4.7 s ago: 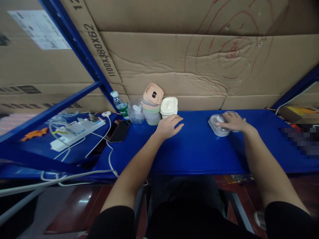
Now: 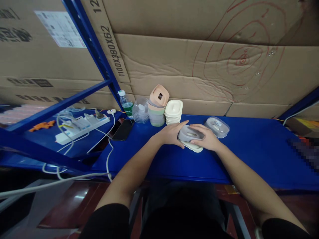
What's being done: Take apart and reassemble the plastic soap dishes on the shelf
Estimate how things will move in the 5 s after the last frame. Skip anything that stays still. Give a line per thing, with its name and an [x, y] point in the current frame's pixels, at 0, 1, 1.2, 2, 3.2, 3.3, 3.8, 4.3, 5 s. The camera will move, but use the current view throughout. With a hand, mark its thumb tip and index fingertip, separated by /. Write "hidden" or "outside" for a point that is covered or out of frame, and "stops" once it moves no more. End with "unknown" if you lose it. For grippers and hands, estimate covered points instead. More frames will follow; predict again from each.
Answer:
grey slotted soap dish tray: [190, 135] [200, 127] [197, 120] [163, 94] stops
cream soap dish base: [193, 146] [193, 146] [193, 146] [193, 146] [189, 104] [182, 103] [174, 105] stops
clear soap dish lid: [217, 125] [217, 125] [217, 125] [217, 125] [217, 125] [217, 125] [217, 125] [217, 125] [198, 129]
grey slotted soap dish tray: [217, 128] [217, 128] [217, 128] [217, 128] [217, 128] [217, 128] [217, 128] [217, 128] [198, 133]
left hand: [185, 148]/[189, 122] [192, 143]/[194, 125] [187, 134]/[183, 124] [169, 106]/[164, 94] [180, 126]/[179, 123] [178, 125]/[178, 122] [175, 124]/[174, 123] [177, 124]/[177, 120] [184, 137]/[182, 124]
right hand: [190, 143]/[188, 127] [212, 118]/[211, 122] [220, 117]/[210, 117] [196, 130]/[194, 125] [186, 113]/[193, 105] [180, 111]/[186, 105] [170, 111]/[179, 103] [179, 118]/[184, 104] [199, 139]/[197, 122]

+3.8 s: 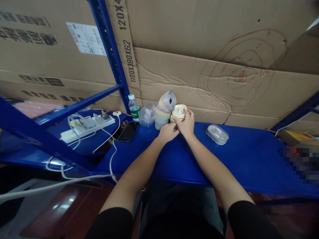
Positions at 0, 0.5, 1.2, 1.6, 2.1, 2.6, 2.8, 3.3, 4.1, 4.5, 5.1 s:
clear soap dish lid: [217, 133] [217, 133] [201, 135] [200, 130] [173, 142] [154, 136] stops
grey slotted soap dish tray: [217, 135] [217, 135] [200, 139] [196, 140] [193, 139] [192, 136] [193, 136] [196, 140] [182, 151] [180, 142] [183, 144]
left hand: [178, 129]/[177, 128] [180, 129]/[180, 125] [187, 141]/[185, 130] [188, 134]/[185, 126] [172, 133]/[169, 135] [176, 133]/[173, 126] [185, 143]/[183, 127] [188, 152]/[190, 131] [175, 142]/[176, 129] [171, 136]/[171, 128] [184, 147]/[183, 134]
right hand: [175, 117]/[183, 110] [183, 124]/[189, 112] [201, 145]/[199, 129] [206, 134]/[199, 132] [192, 146]/[193, 129] [193, 147]/[191, 129] [193, 146]/[192, 129] [197, 147]/[194, 130] [185, 162]/[178, 143] [181, 155]/[178, 139] [202, 143]/[203, 130]

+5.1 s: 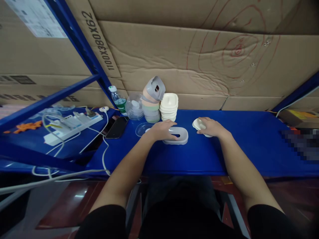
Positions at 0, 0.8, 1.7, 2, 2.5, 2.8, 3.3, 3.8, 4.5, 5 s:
clear soap dish lid: [145, 130] [145, 130] [145, 130] [145, 130] [145, 130] [145, 130] [145, 130] [145, 130] [144, 130] [171, 122]
grey slotted soap dish tray: [176, 135] [174, 131] [174, 130] [174, 130] [171, 130] [178, 125] [190, 133] [184, 134] stops
cream soap dish base: [202, 127] [197, 130] [198, 130] [201, 131] [198, 132] [192, 133] [191, 140] [185, 141] [184, 141] [183, 142]
left hand: [177, 139]/[176, 125] [165, 127]/[170, 122] [172, 127]/[172, 120] [178, 137]/[179, 122] [174, 139]/[174, 121] [179, 136]/[179, 117] [192, 144]/[190, 121] [184, 137]/[182, 125] [160, 132]/[160, 129] [171, 120]/[169, 114]
right hand: [197, 133]/[198, 118] [192, 135]/[190, 121] [186, 136]/[185, 119] [204, 127]/[206, 113] [208, 129]/[203, 123] [201, 125]/[199, 119] [192, 135]/[191, 122] [188, 131]/[189, 122] [188, 131]/[188, 123] [180, 143]/[181, 112]

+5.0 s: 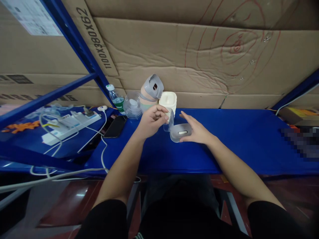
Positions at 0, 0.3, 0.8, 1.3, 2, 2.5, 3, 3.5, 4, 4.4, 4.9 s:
clear soap dish lid: [168, 119] [180, 121] [183, 128] [184, 127] [192, 120] [233, 115] [242, 115] [253, 116] stops
grey slotted soap dish tray: [181, 132] [182, 133] [183, 132] [184, 131] [192, 124] [232, 118] [242, 119] [254, 119] stops
cream soap dish base: [181, 140] [182, 140] [183, 140] [184, 137] [192, 130] hidden hidden hidden hidden hidden hidden
left hand: [169, 118]/[167, 112] [173, 117]/[173, 104] [176, 133]/[175, 125] [177, 132]/[175, 130] [178, 131]/[176, 125] [177, 133]/[176, 126] [177, 134]/[176, 127] [150, 105]/[150, 105] [138, 104]/[132, 99] [153, 104]/[148, 96] [165, 101]/[161, 93]
right hand: [179, 141]/[180, 110] [182, 135]/[185, 107] [187, 141]/[183, 120] [189, 137]/[184, 119] [198, 131]/[197, 113] [228, 117]/[241, 111] unknown

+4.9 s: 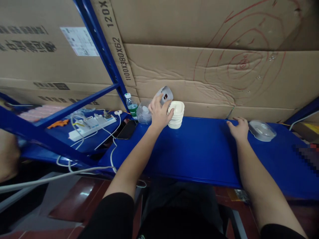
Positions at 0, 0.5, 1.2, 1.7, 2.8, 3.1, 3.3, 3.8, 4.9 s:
grey slotted soap dish tray: [165, 96] [165, 96] [165, 96] [165, 96] [165, 96] [167, 95] [170, 90] [192, 126] [186, 142]
cream soap dish base: [176, 109] [176, 110] [193, 121] [190, 142] [186, 143] [187, 143] [186, 143] [186, 143] [186, 149]
left hand: [174, 110]/[170, 103] [179, 118]/[179, 112] [186, 132]/[191, 129] [182, 152]/[183, 148] [169, 107]/[166, 100] [170, 105]/[166, 101] [172, 104]/[165, 102] [177, 117]/[177, 132] [180, 136]/[175, 141]
right hand: [228, 121]/[232, 118] [226, 121]/[230, 118] [216, 116]/[213, 112] [196, 140]/[196, 138] [192, 140]/[191, 134] [192, 141]/[191, 134] [192, 140]/[191, 133] [199, 127]/[201, 124] [191, 140]/[202, 147]

